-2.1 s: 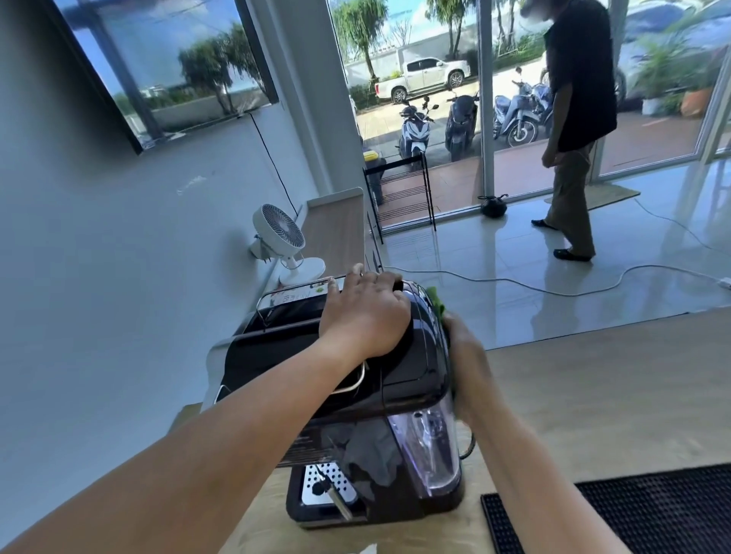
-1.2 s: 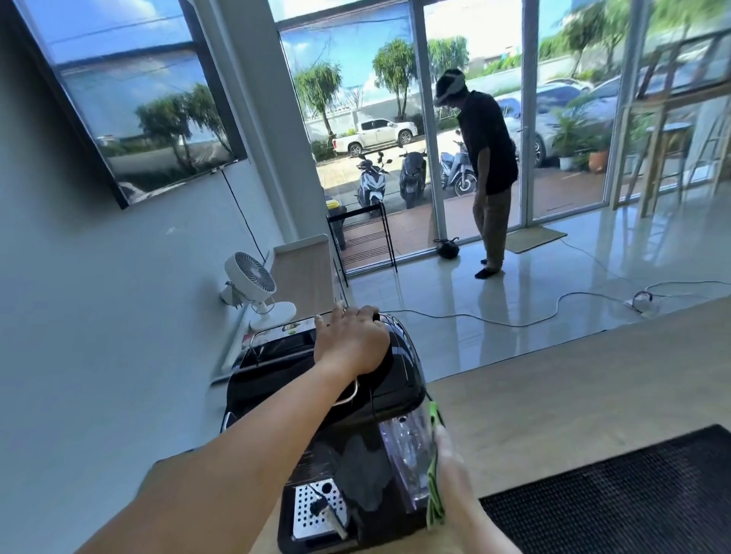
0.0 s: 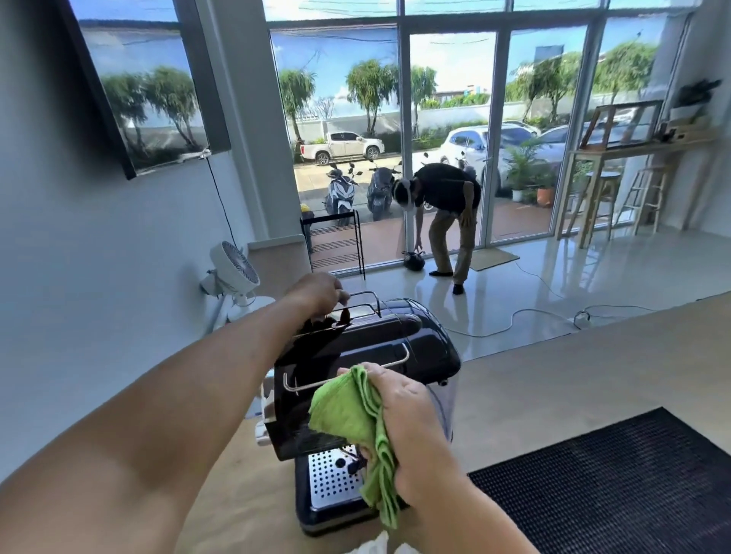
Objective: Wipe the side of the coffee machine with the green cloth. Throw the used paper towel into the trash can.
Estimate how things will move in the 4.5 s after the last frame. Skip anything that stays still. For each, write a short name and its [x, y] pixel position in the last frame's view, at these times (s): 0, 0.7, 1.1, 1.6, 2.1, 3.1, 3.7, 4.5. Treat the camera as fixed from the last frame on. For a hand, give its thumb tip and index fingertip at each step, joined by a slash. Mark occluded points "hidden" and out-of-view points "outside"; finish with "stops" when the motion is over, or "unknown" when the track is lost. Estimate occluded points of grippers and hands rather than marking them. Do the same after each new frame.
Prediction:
black espresso machine: [348, 400] [343, 406] [371, 398] [363, 400] [372, 399] [373, 406] stops
green cloth: [360, 428] [410, 338] [424, 321] [427, 332] [429, 329] [577, 388] [661, 459] [664, 546]
left hand: [345, 293]/[346, 304] [283, 323]/[285, 329] [287, 333]/[298, 338] [290, 330]/[305, 334] [293, 341]/[304, 344] [543, 317]/[552, 374] [658, 422]/[667, 427] [665, 518]/[650, 510]
right hand: [365, 368]/[349, 389] [395, 305]/[402, 317] [404, 298]/[413, 305] [409, 311]/[415, 318] [408, 305]/[415, 311] [572, 356]/[548, 345] [681, 432]/[654, 429] [689, 492]/[670, 489]

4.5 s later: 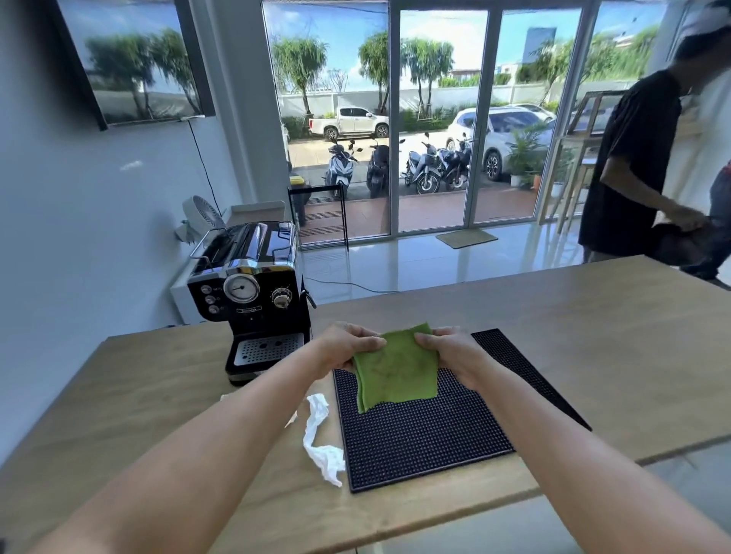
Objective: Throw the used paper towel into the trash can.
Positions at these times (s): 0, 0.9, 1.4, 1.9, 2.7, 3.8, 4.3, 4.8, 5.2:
green cloth: [395, 368] [411, 447] [408, 433] [408, 433] [408, 433] [408, 433] hidden hidden hidden
crumpled white paper towel: hidden [133, 523] [133, 523] [151, 515] hidden hidden hidden hidden hidden
twisted white paper towel: hidden [207, 452] [207, 452] [207, 452] [195, 462] outside outside outside outside
large crumpled white paper towel: [272, 414] [272, 414] [272, 414] [272, 414] [263, 426] [206, 465] outside outside outside
left hand: [384, 343]/[383, 342] [370, 424]/[373, 413] [228, 447]/[220, 415] [159, 517]/[156, 515] [204, 464]/[213, 460] outside/[54, 547] outside outside outside
right hand: [413, 336]/[411, 340] [428, 408]/[429, 402] [323, 468]/[306, 413] [317, 454]/[301, 449] [254, 437]/[255, 435] [177, 462]/[182, 460] outside outside outside

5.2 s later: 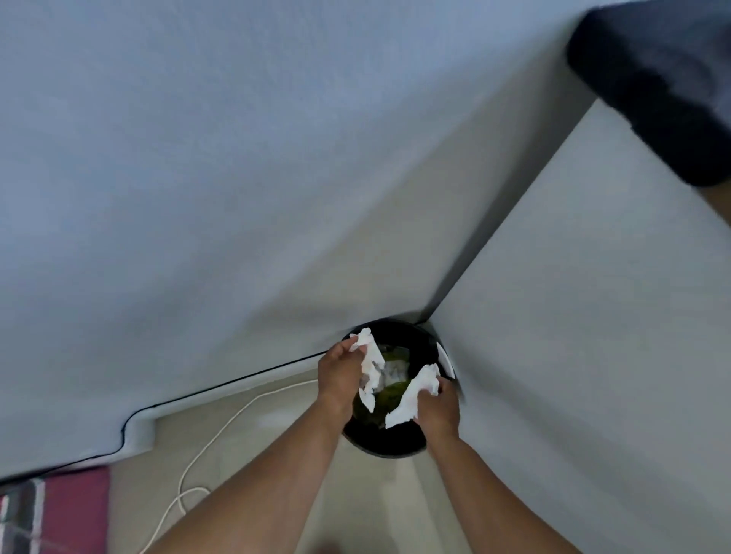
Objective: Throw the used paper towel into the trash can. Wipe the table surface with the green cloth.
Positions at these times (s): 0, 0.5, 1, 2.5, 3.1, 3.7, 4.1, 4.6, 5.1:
large crumpled white paper towel: [413, 395] [396, 379] hidden hidden hidden hidden hidden hidden hidden
left hand: [363, 353]/[364, 345] [367, 386]/[370, 377] [387, 382]/[404, 373] unknown
right hand: [423, 394]/[428, 378] [418, 402]/[418, 392] [459, 396]/[448, 373] unknown

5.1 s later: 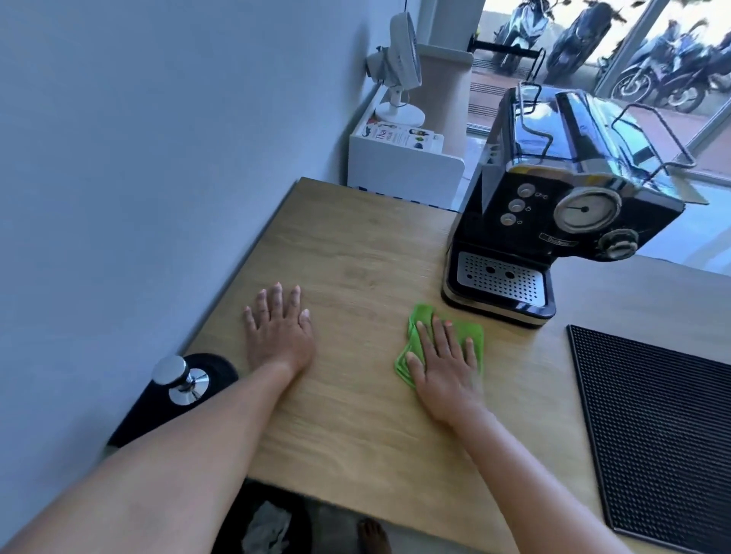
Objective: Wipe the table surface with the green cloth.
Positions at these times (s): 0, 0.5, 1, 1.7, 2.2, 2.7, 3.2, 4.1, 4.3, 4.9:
green cloth: [441, 346] [397, 312] [346, 296] [309, 271] [329, 328] [382, 329] [428, 419] [485, 412] [471, 485] [449, 424]
left hand: [305, 310]/[292, 283] [282, 288]/[267, 265] [274, 283]/[259, 260] [270, 285]/[255, 264] [273, 308]/[262, 283] [275, 321]/[266, 295] [304, 337]/[295, 307] [407, 367]/[398, 332] [408, 368]/[399, 332] [364, 329]/[352, 299]
right hand: [412, 351]/[424, 319] [375, 324]/[377, 294] [327, 312]/[322, 285] [292, 286]/[283, 261] [301, 350]/[306, 317] [347, 337]/[368, 309] [401, 432]/[402, 386] [450, 415]/[471, 379] [437, 501]/[442, 439] [419, 440]/[422, 388]

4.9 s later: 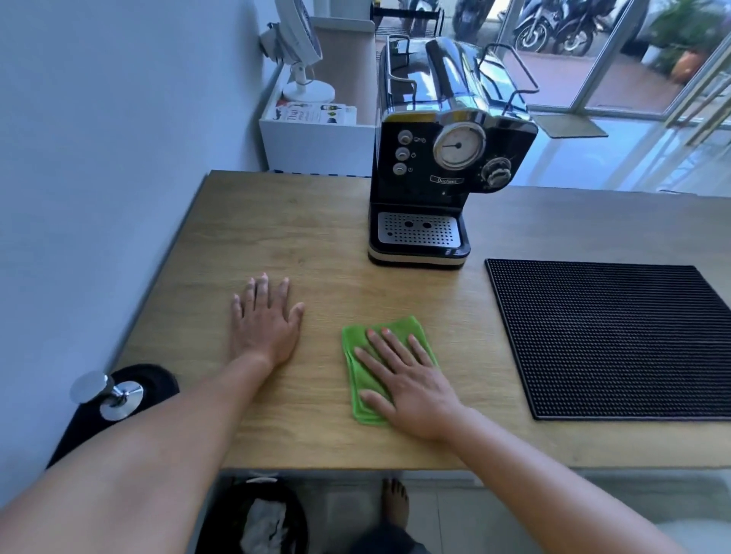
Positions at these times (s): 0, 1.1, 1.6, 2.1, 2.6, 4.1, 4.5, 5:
green cloth: [388, 369] [359, 295] [354, 312] [309, 337] [277, 311] [281, 275] [227, 247] [312, 270]
left hand: [298, 304]/[282, 278] [223, 312]/[204, 289] [212, 307]/[191, 283] [211, 306]/[192, 281] [210, 305]/[192, 283] [204, 307]/[178, 288] stops
right hand: [363, 389]/[359, 344] [328, 303]/[343, 274] [332, 328]/[328, 295] [297, 365]/[279, 331] [256, 335]/[247, 298] [270, 292]/[255, 269] [202, 262]/[203, 237] [283, 279]/[294, 255]

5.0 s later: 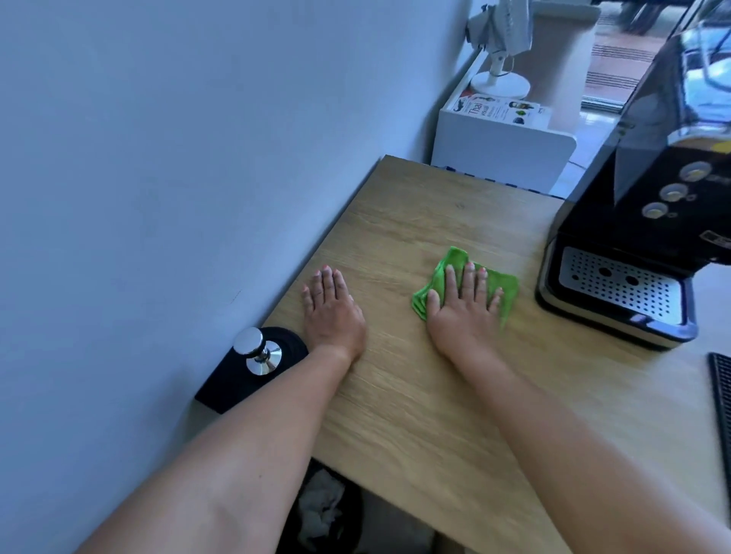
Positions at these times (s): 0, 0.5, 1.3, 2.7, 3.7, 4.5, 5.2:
green cloth: [465, 291] [560, 450] [623, 447] outside outside outside outside
left hand: [348, 296]/[332, 269] [368, 331]/[348, 301] [486, 406]/[473, 359] outside outside [566, 418]/[553, 376] [541, 412]/[523, 359]
right hand: [431, 292]/[449, 268] [519, 465]/[525, 409] [568, 430]/[607, 401] outside outside [625, 449]/[631, 416] [604, 439]/[617, 405]

